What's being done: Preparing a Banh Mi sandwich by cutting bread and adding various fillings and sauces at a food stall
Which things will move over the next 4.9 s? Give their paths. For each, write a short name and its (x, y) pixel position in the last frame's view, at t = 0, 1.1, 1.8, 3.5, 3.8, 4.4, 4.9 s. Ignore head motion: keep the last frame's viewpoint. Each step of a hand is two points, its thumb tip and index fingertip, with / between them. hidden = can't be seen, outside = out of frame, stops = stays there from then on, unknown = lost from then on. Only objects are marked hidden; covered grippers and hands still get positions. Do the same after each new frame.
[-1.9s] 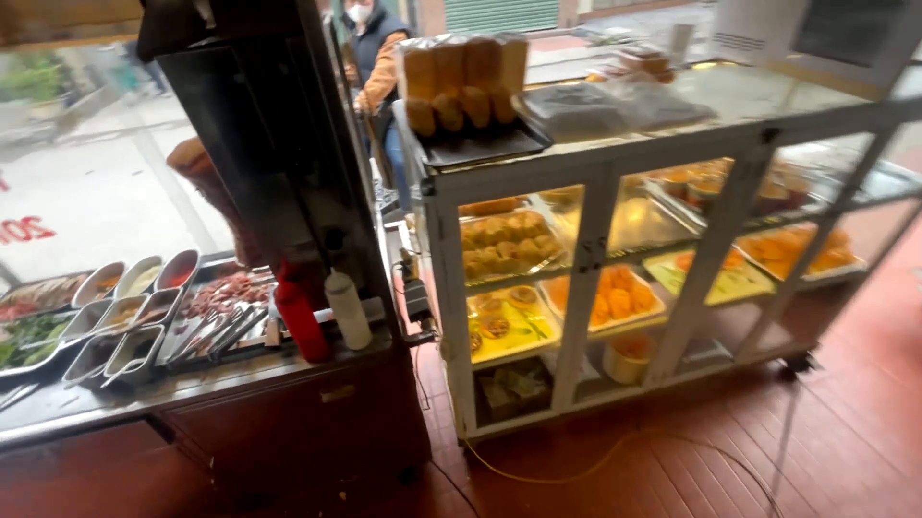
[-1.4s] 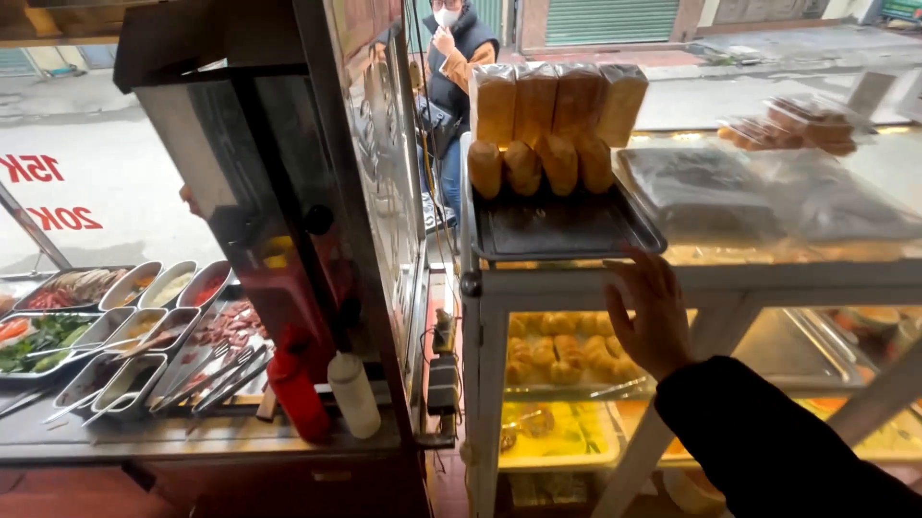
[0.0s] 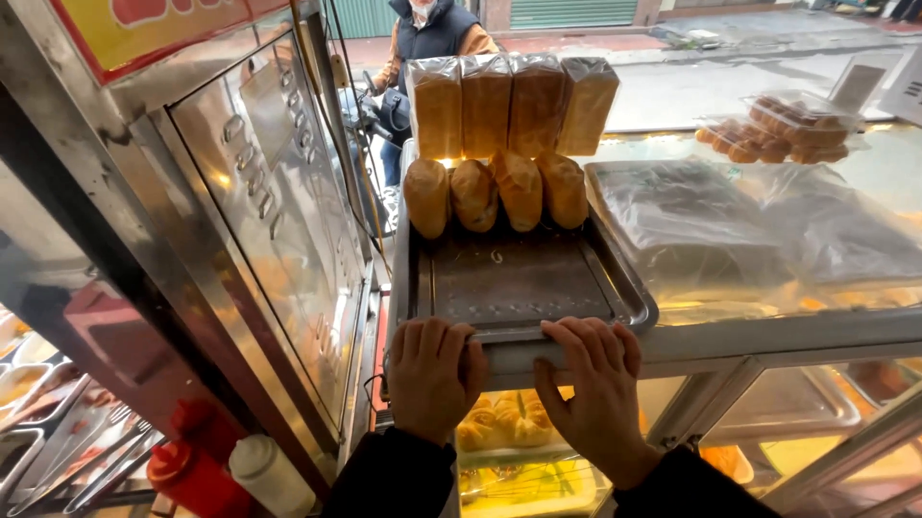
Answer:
right hand: (542, 358)/(546, 328) (582, 211)/(587, 192) (587, 199)/(595, 169) (590, 118)/(599, 78) (577, 98)/(610, 51) (709, 187)/(701, 191) (724, 197)/(723, 197)

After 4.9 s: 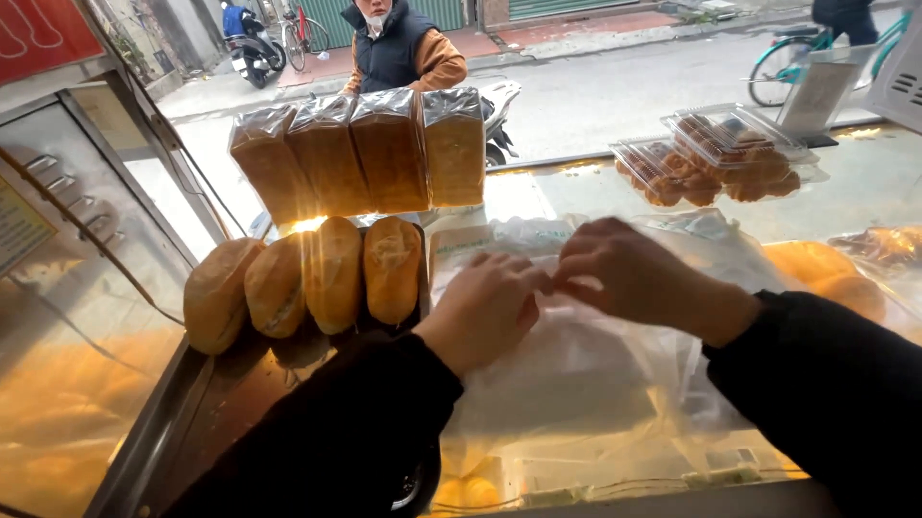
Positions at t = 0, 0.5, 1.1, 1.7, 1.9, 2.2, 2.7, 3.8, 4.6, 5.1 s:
clear plastic bag: (706, 273) (706, 273) (706, 273) (723, 330) (731, 330) (734, 334) (734, 337) (748, 314) (768, 311) (761, 309)
left hand: (532, 297)/(539, 295) (547, 314)/(548, 309) (667, 296)/(648, 287) (692, 274)/(675, 305) (674, 285)/(672, 311) (667, 300)/(677, 317) (679, 315)/(672, 308) (691, 252)/(680, 245) (742, 229)/(699, 230) (718, 230)/(702, 249)
right hand: (561, 289)/(563, 287) (706, 313)/(701, 306) (684, 303)/(691, 304) (678, 267)/(675, 268) (678, 273)/(677, 278) (663, 267)/(659, 267) (666, 274)/(656, 268) (723, 206)/(725, 245) (731, 215)/(718, 214) (733, 209)/(719, 234)

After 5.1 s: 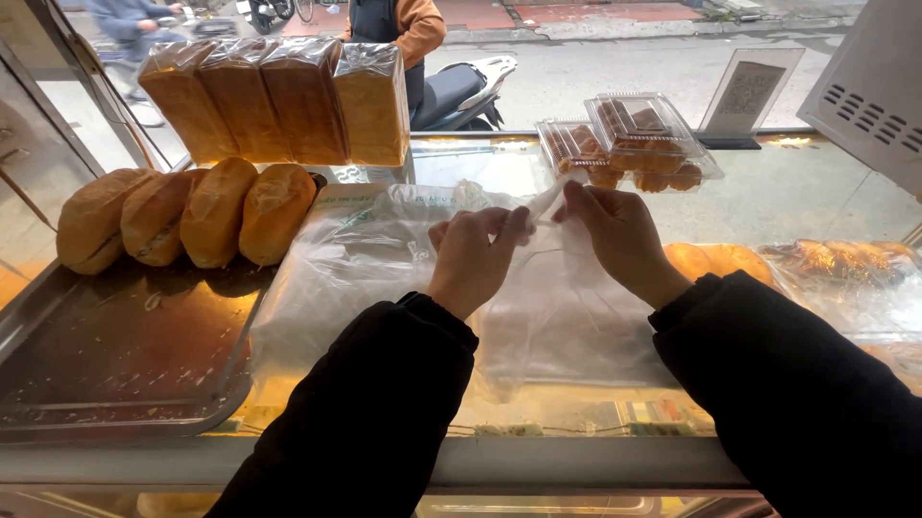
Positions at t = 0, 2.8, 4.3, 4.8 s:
left hand: (530, 208)/(530, 227) outside outside outside
right hand: (570, 192)/(560, 216) outside outside outside

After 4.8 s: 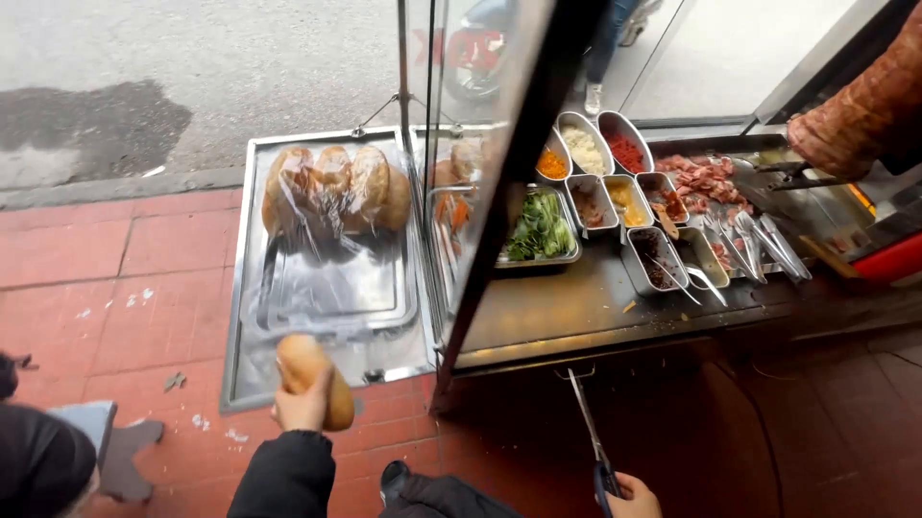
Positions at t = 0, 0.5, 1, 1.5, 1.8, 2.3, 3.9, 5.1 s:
small baguette roll: (317, 381) outside (786, 411) (884, 475) (902, 468) outside outside (861, 428)
black-handled scissors: (598, 453) outside outside outside outside outside hidden outside
left hand: (326, 369)/(301, 371) (590, 452)/(623, 434) (714, 341)/(741, 360) (810, 391)/(833, 424) (853, 396)/(856, 421) (915, 441)/(859, 397) outside/(833, 412) (805, 428)/(763, 343)
right hand: (597, 495)/(614, 482) outside outside outside outside outside unknown

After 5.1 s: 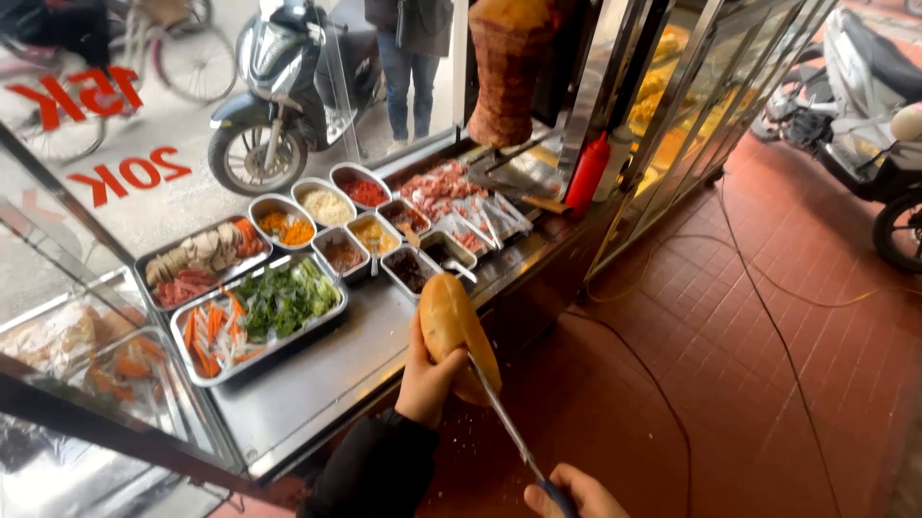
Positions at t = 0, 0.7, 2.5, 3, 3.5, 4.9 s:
small baguette roll: (458, 335) (464, 348) hidden hidden (438, 398) (431, 334)
black-handled scissors: (527, 460) (539, 429) (395, 372) (368, 355) (381, 352) (381, 352)
left hand: (464, 351)/(428, 300) (454, 377)/(436, 302) unknown
right hand: (522, 486)/(553, 503) (557, 438)/(569, 473) (413, 367)/(424, 387) (395, 372)/(398, 358) (486, 393)/(481, 389) (514, 280)/(506, 280)

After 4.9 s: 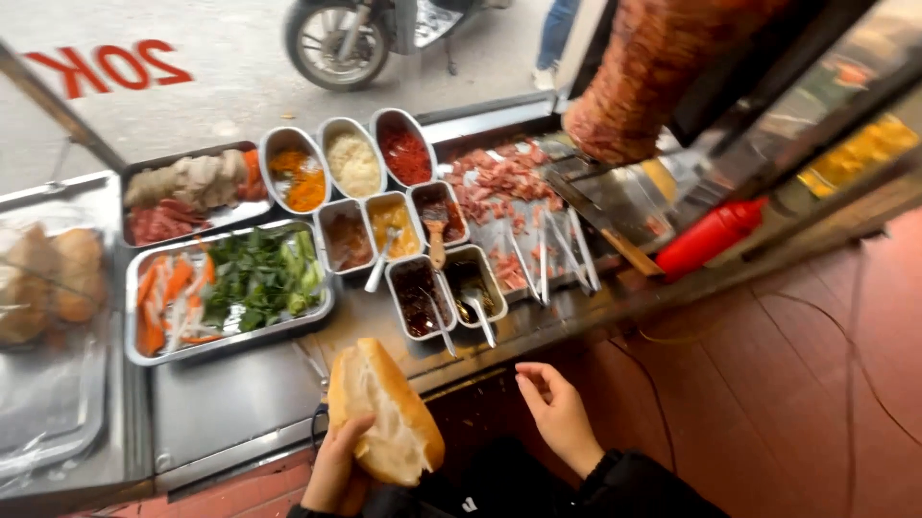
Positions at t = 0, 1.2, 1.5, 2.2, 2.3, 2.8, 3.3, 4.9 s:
small baguette roll: (385, 411) (348, 505) (353, 474) (361, 455) (363, 450) (377, 398) (379, 366) (391, 362)
metal sauce spoon: (380, 263) (416, 203) (410, 201) (409, 240) (412, 243) (420, 253) (397, 315) (418, 283)
left hand: (377, 416)/(380, 396) outside/(329, 494) (325, 504)/(330, 468) (346, 487)/(336, 453) (350, 480)/(339, 446) (370, 416)/(357, 392) (382, 377)/(320, 370) (387, 392)/(330, 349)
right hand: (519, 379)/(512, 368) (433, 186)/(436, 188) (430, 195)/(423, 193) (444, 238)/(432, 237) (449, 235)/(436, 238) (475, 239)/(464, 245) (447, 297)/(429, 302) (442, 238)/(434, 252)

